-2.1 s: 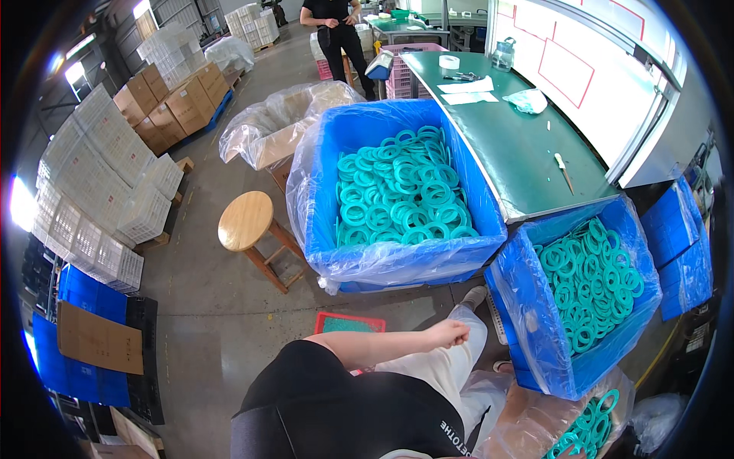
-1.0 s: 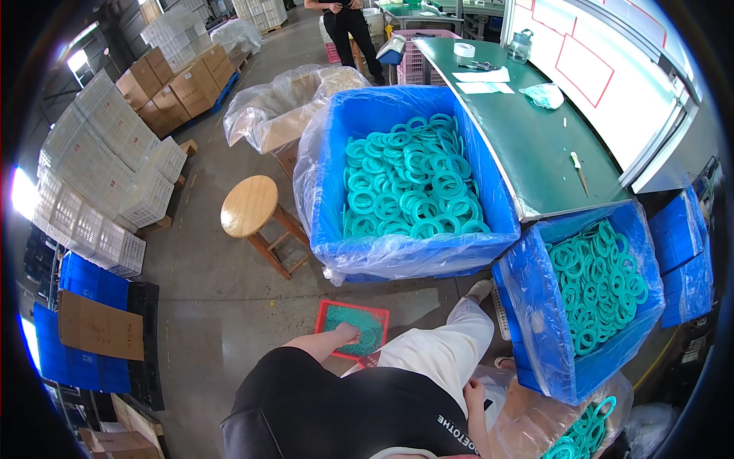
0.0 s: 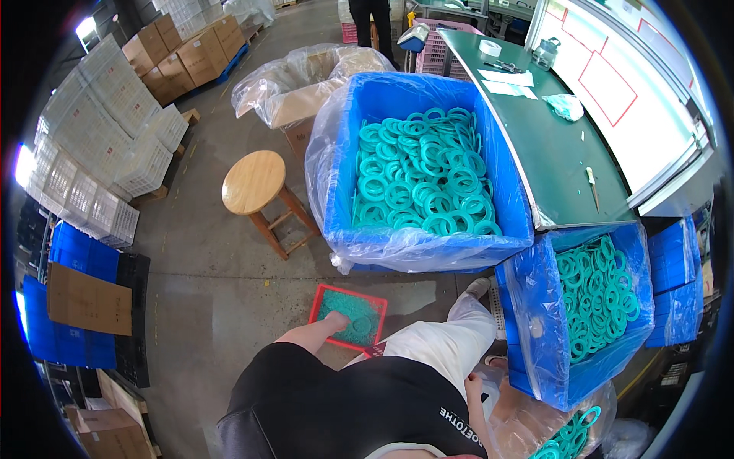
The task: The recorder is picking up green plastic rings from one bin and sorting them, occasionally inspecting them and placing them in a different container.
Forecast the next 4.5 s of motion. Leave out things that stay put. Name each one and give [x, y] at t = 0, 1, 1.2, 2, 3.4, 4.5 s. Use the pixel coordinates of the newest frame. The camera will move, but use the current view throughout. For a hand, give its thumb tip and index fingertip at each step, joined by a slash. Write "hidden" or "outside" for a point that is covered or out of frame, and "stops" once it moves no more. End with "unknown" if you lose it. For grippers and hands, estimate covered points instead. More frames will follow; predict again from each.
left hand: [347, 320]/[346, 322] [351, 310]/[350, 313] [359, 314]/[358, 318] [374, 320]/[371, 323] [374, 325]/[372, 326] [375, 328]/[372, 328]

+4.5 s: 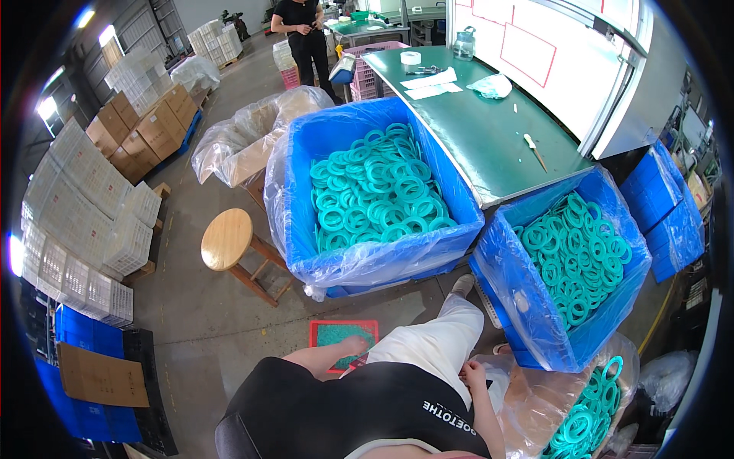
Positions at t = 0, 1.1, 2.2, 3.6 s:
left hand: [366, 350]/[364, 351] [368, 346]/[367, 348] [514, 284]/[511, 289] [537, 247]/[538, 243]
right hand: [464, 364]/[461, 366] [463, 363]/[461, 366] [559, 286]/[560, 283] [547, 232]/[556, 216]

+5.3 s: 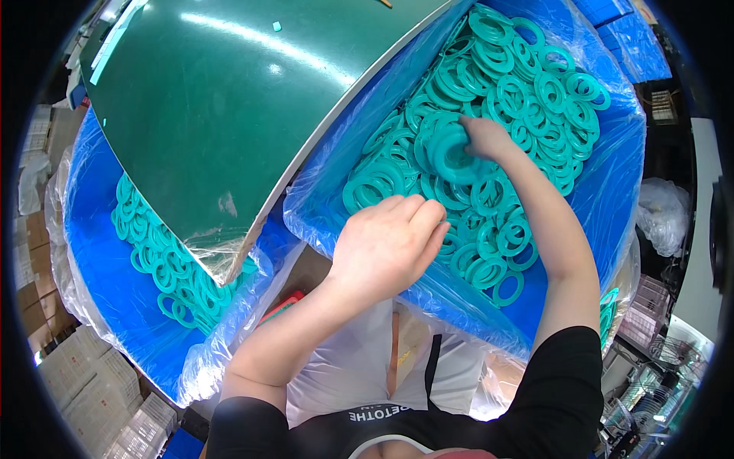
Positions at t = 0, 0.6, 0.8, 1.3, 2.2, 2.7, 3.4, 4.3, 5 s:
stack of green plastic rings: [454, 149] [539, 212] [499, 373] [438, 454] outside outside [481, 428] outside [482, 438]
left hand: [436, 228]/[434, 223] [434, 224]/[433, 214] [463, 401]/[476, 362] outside/[413, 452] [407, 453]/[414, 448] [402, 425]/[402, 420] [421, 446]/[426, 438] [409, 453]/[415, 451] [399, 422]/[412, 420]
right hand: [469, 152]/[463, 128] [552, 216]/[550, 216] [506, 358]/[507, 339] [431, 436]/[433, 421] outside/[433, 455] outside/[433, 452] [477, 414]/[478, 413] [449, 447]/[444, 440] [485, 422]/[484, 418]

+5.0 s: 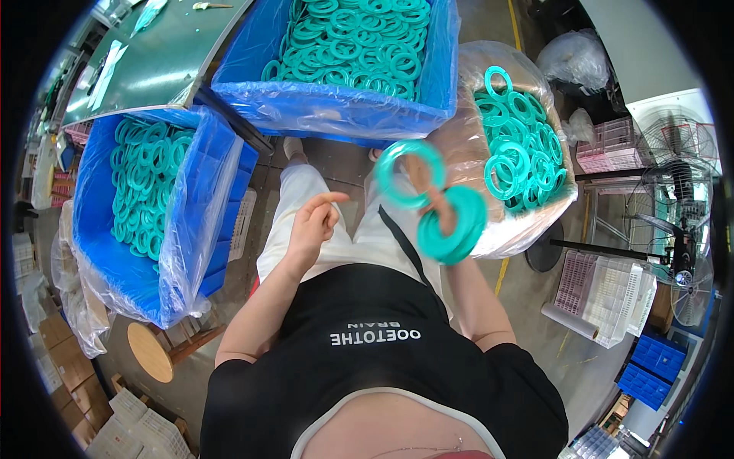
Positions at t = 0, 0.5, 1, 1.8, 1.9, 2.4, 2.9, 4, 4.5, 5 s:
stack of green plastic rings: [452, 225] [449, 199] [395, 224] [423, 235] [424, 233] [402, 249] [461, 205] [415, 210] [427, 220] [423, 236]
left hand: [328, 210]/[341, 205] [355, 227]/[365, 220] [371, 246]/[370, 241] [342, 203]/[354, 212] [339, 206]/[354, 204] [348, 210]/[357, 210] [352, 222]/[367, 213] [389, 230]/[391, 228] [344, 208]/[353, 211] [345, 207]/[356, 217]
right hand: [429, 193]/[431, 196] [426, 175]/[427, 181] [381, 200]/[379, 204] [379, 226]/[375, 228] [383, 215]/[378, 216] [372, 214]/[370, 211] [441, 169]/[433, 181] [418, 182]/[412, 183] [412, 183]/[397, 171] [392, 218]/[396, 221]

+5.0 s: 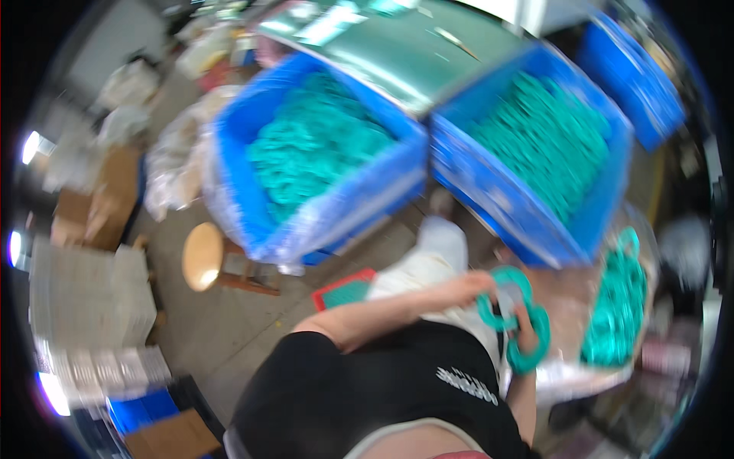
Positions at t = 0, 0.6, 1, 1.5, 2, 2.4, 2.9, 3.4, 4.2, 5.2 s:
stack of green plastic rings: [528, 339] [565, 344] [569, 342] [512, 321] [521, 330] [530, 342] [511, 345] [549, 344] [516, 330] [521, 335]
left hand: [492, 283]/[491, 295] [485, 277]/[489, 274] [489, 301]/[494, 306] [488, 286]/[493, 276] [500, 308]/[506, 301] [504, 282]/[509, 266] [495, 284]/[496, 284] [491, 283]/[505, 284] [506, 305]/[511, 295] [502, 307]/[510, 300]
right hand: [516, 313]/[516, 317] [562, 316]/[569, 306] [575, 312]/[570, 310] [510, 291]/[505, 291] [517, 297]/[495, 320] [532, 306]/[517, 312] [512, 304]/[507, 307] [558, 306]/[549, 306] [487, 313]/[476, 323] [527, 299]/[513, 303]

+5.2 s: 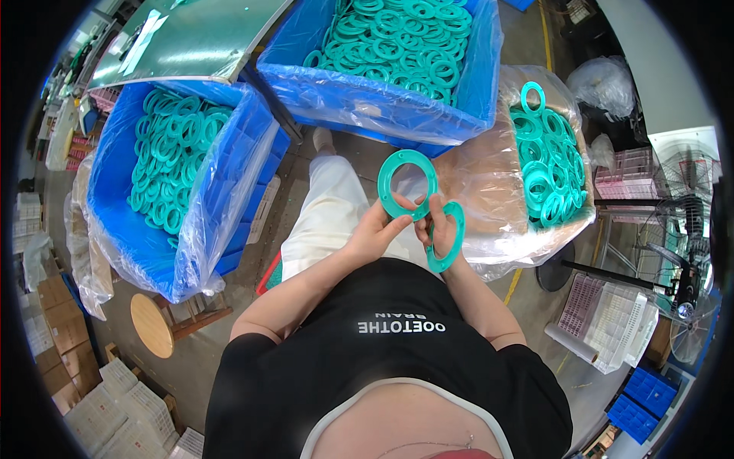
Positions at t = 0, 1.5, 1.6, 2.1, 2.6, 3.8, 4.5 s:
stack of green plastic rings: [445, 236] [449, 222] [436, 230] [431, 233] [431, 231] [540, 165] hidden
left hand: [407, 219]/[411, 207] [405, 209]/[411, 197] [411, 212]/[417, 203] [410, 224]/[414, 228] [395, 203]/[401, 211] [266, 284]/[271, 284] [267, 272]/[272, 270]
right hand: [430, 198]/[419, 208] [408, 210]/[414, 239] [393, 230]/[409, 255] [383, 244]/[401, 264] [390, 236]/[402, 256] [526, 161]/[535, 148] [501, 164]/[510, 143]

